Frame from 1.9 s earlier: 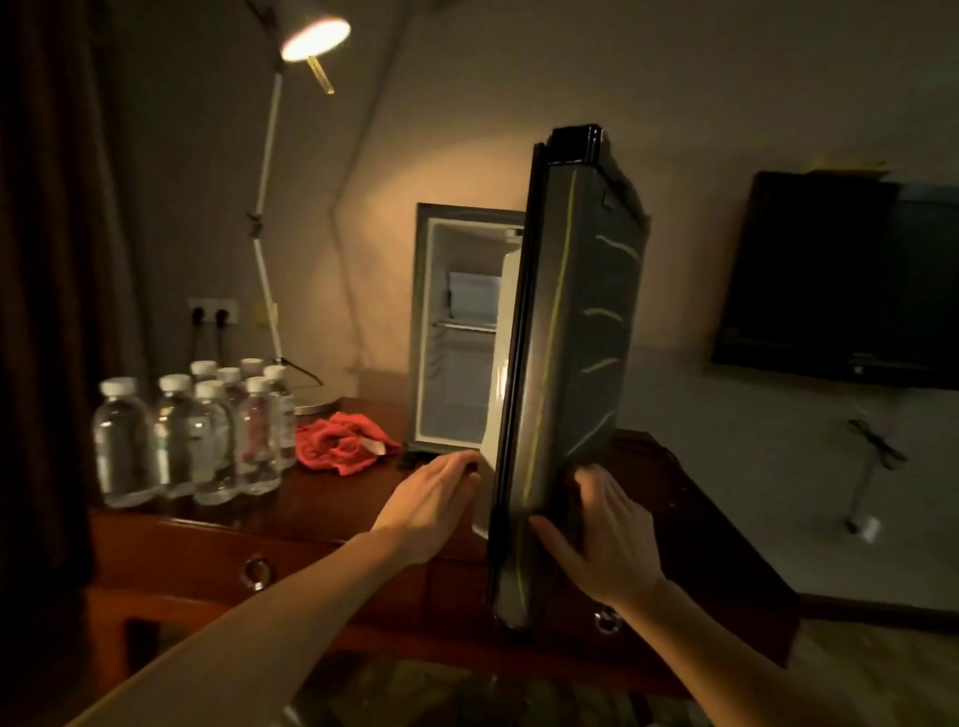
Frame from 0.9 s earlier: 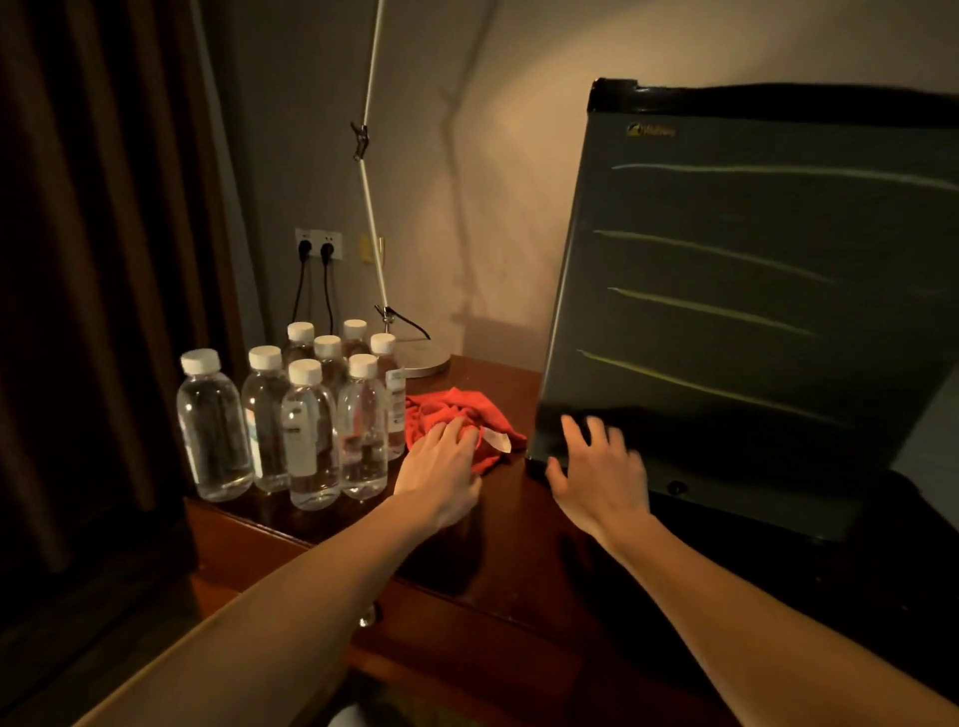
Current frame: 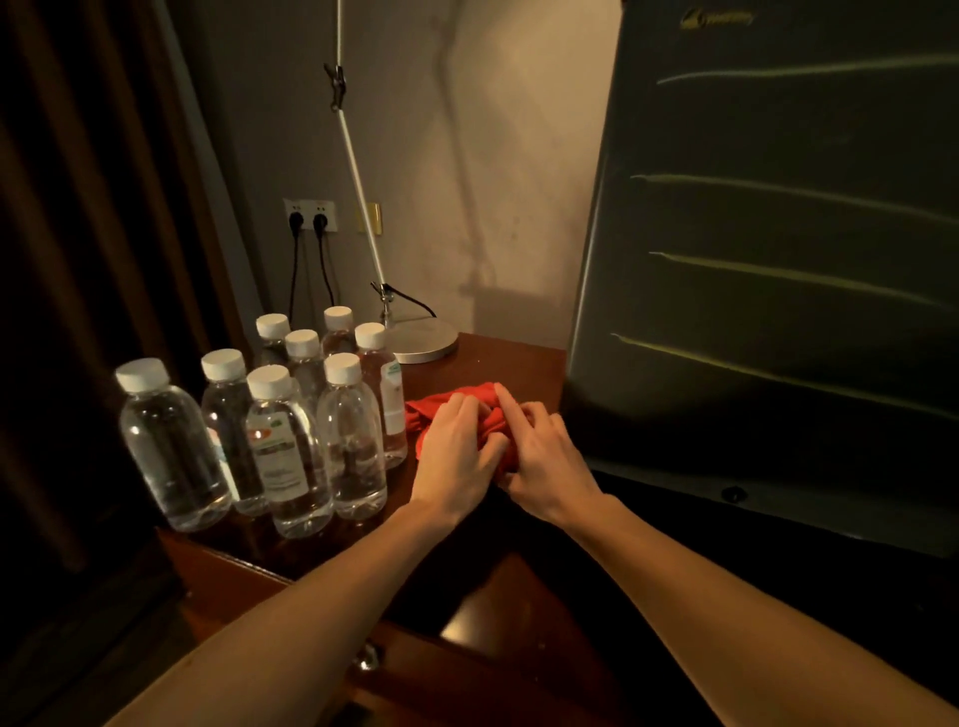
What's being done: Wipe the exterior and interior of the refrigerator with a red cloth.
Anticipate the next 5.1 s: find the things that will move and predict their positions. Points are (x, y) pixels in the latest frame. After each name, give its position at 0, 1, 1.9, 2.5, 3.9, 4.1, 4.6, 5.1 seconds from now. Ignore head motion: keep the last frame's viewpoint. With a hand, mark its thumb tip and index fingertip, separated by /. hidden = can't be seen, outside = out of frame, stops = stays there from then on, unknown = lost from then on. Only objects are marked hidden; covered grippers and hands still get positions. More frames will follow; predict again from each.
red cloth: (468, 420) (822, 452) (633, 353) (901, 440) (767, 276) (636, 248) (785, 229) (650, 168)
left hand: (495, 434)/(489, 427) (757, 430)/(790, 391) (585, 446)/(578, 380) (679, 467)/(691, 372) (663, 358)/(665, 274) (616, 352)/(607, 281) (644, 334)/(630, 251) (623, 318)/(605, 242)
right hand: (497, 467)/(500, 383) (877, 429)/outside (642, 366)/(617, 321) (935, 473)/(906, 428) (775, 285)/(762, 235) (649, 228)/(613, 204) (823, 238)/(801, 180) (667, 189)/(633, 109)

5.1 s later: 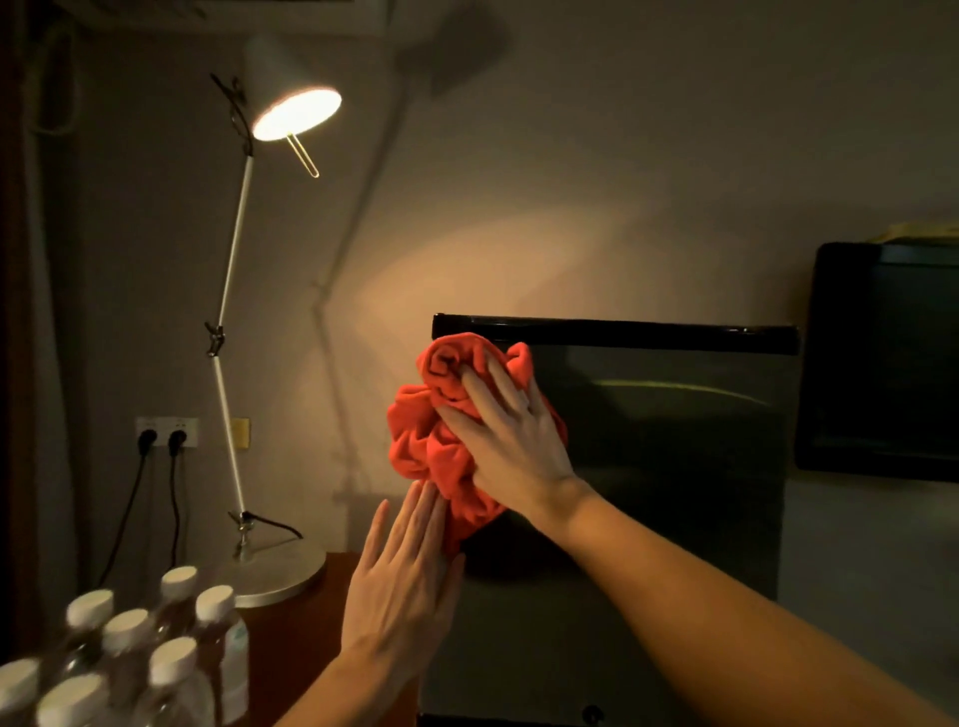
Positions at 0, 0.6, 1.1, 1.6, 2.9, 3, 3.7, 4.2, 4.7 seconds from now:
red cloth: (468, 430) (708, 456) (628, 430) (729, 478) (889, 344) (918, 352) (900, 369) (821, 359) (811, 376)
left hand: (459, 558)/(439, 492) (566, 528)/(544, 460) (543, 515)/(522, 452) (594, 526)/(571, 453) (760, 349)/(730, 321) (795, 341)/(762, 316) (804, 310)/(767, 315) (789, 308)/(763, 318) (781, 318)/(761, 322)
right hand: (477, 452)/(444, 402) (723, 462)/(699, 427) (633, 435)/(613, 399) (737, 518)/(724, 447) (904, 374)/(886, 307) (935, 383)/(910, 317) (924, 393)/(887, 343) (835, 375)/(806, 340) (825, 391)/(795, 358)

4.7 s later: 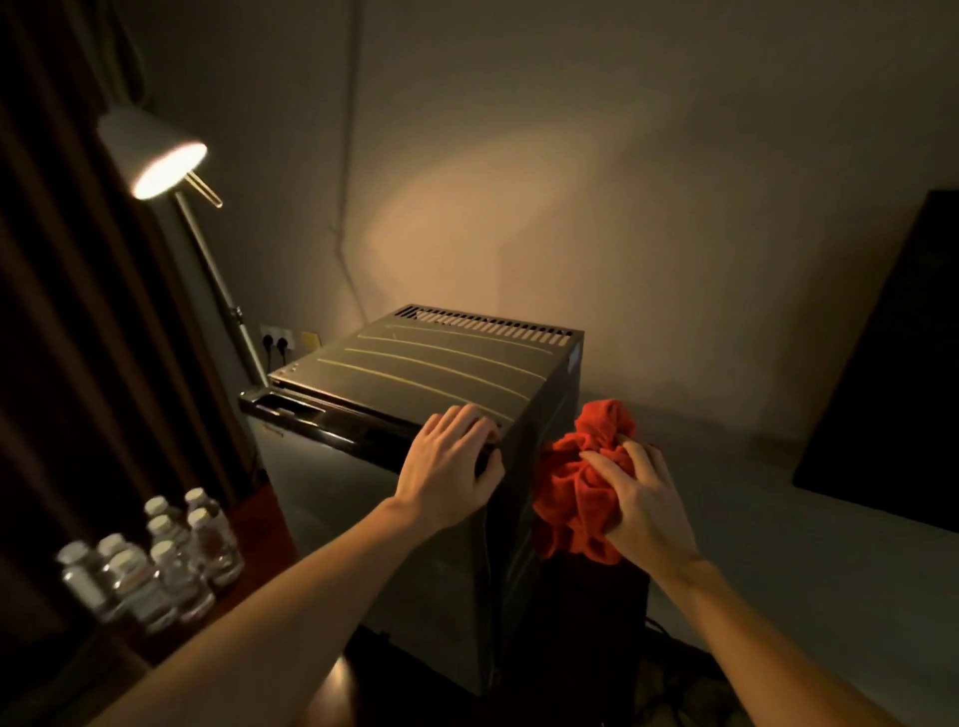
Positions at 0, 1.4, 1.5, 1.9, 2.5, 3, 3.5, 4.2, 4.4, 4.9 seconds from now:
red cloth: (584, 483) (529, 526) (529, 517) (570, 422) (553, 438) (532, 503) (556, 459) (507, 576) (537, 536) (534, 554)
left hand: (496, 449)/(492, 440) (516, 501)/(487, 469) (531, 514)/(499, 482) (540, 544)/(503, 519) (537, 557)/(510, 532) (534, 586)/(507, 566) (547, 596)/(518, 574) (540, 625)/(513, 612) (548, 619)/(519, 606) (547, 662)/(513, 647)
right hand: (584, 506)/(586, 456) (542, 557)/(523, 525) (538, 543)/(521, 513) (566, 441)/(569, 392) (561, 449)/(558, 422) (534, 533)/(524, 501) (562, 468)/(557, 449) (520, 617)/(505, 591) (548, 542)/(533, 539) (529, 588)/(524, 547)

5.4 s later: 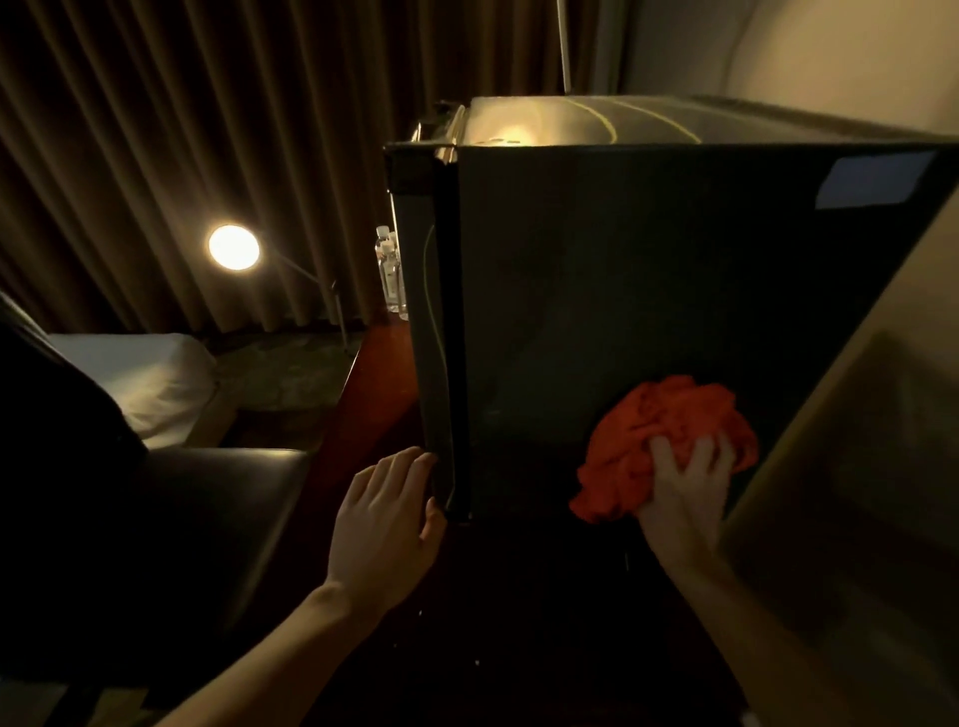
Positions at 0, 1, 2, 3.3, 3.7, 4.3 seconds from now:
red cloth: (659, 442) (429, 281) (450, 543) (540, 74) (552, 90) (484, 132)
left hand: (438, 512)/(429, 459) (356, 428)/(336, 349) (391, 520)/(384, 468) (417, 57)/(428, 27) (479, 33)/(495, 45) (486, 64)/(529, 66)
right hand: (645, 486)/(655, 436) (399, 341)/(394, 240) (442, 563)/(423, 527) (543, 14)/outside (532, 11)/(585, 45) (466, 92)/(549, 109)

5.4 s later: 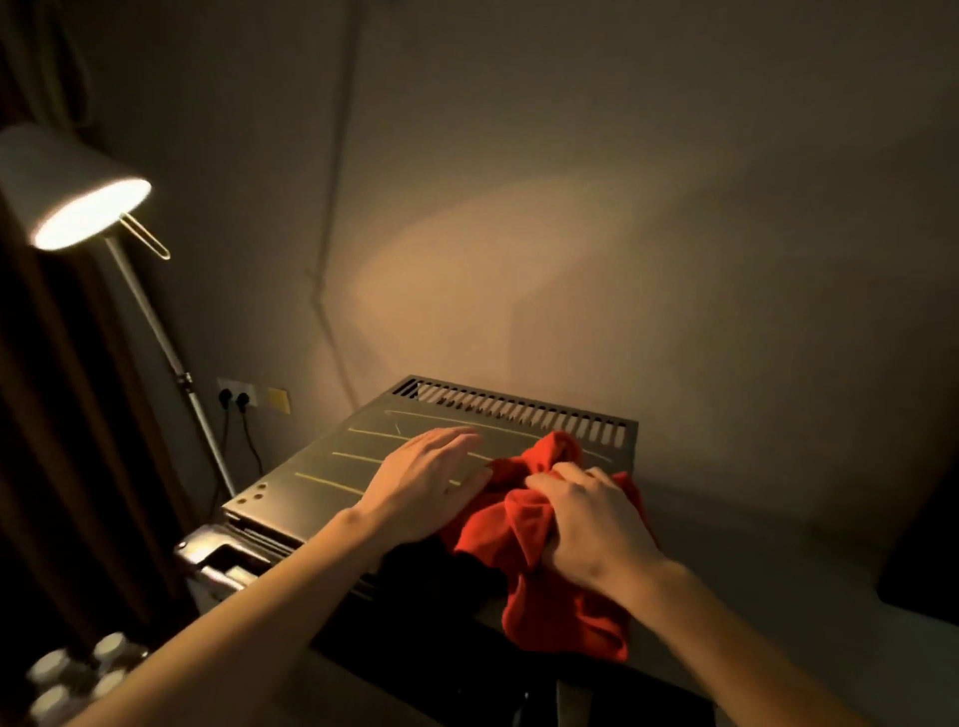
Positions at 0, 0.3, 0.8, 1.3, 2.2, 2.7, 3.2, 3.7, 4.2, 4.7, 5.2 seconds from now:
red cloth: (547, 540) (533, 575) (550, 502) (505, 595) (447, 531) (544, 432) (345, 500) (382, 435) (415, 438) (373, 427) (247, 485)
left hand: (491, 470)/(481, 441) (489, 461)/(486, 433) (511, 502)/(498, 470) (459, 460)/(458, 426) (376, 434)/(424, 398) (389, 408)/(415, 380) (299, 444)/(341, 414) (246, 447)/(285, 418) (295, 437)/(323, 411) (300, 417)/(318, 399) (244, 444)/(272, 425)
right hand: (535, 529)/(524, 484) (518, 579)/(514, 526) (547, 477)/(545, 454) (477, 623)/(474, 528) (463, 549)/(459, 489) (531, 432)/(536, 407) (354, 498)/(349, 456) (372, 433)/(385, 411) (423, 448)/(433, 413) (367, 429)/(370, 408) (240, 485)/(257, 467)

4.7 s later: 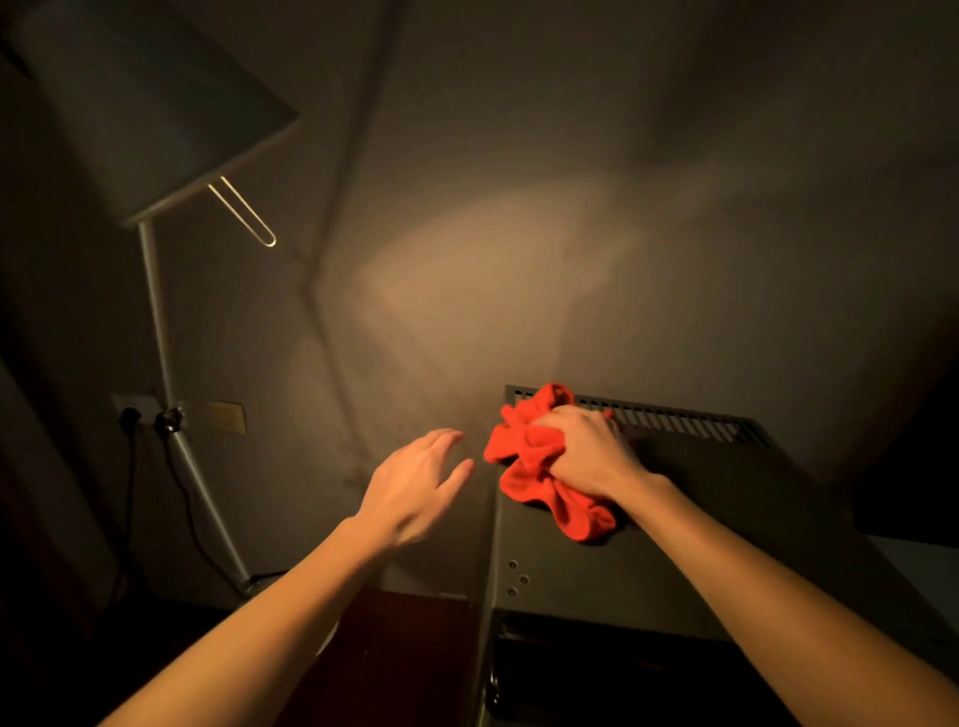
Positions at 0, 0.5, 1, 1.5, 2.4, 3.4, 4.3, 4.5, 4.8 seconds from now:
red cloth: (547, 459) (538, 572) (472, 655) (469, 677) (461, 614) (469, 531) outside outside (470, 565)
left hand: (470, 459)/(461, 431) (420, 507)/(421, 473) (375, 644)/(390, 573) (381, 657)/(386, 589) (415, 650)/(412, 597) (411, 621)/(407, 579) (403, 650)/(404, 609) (400, 655)/(400, 617) (423, 630)/(422, 593)
right hand: (544, 462)/(531, 436) (531, 575)/(522, 543) (459, 718)/(447, 670) (443, 692)/(448, 676) (437, 627)/(443, 617) (454, 544)/(458, 532) outside outside (450, 577)/(455, 565)

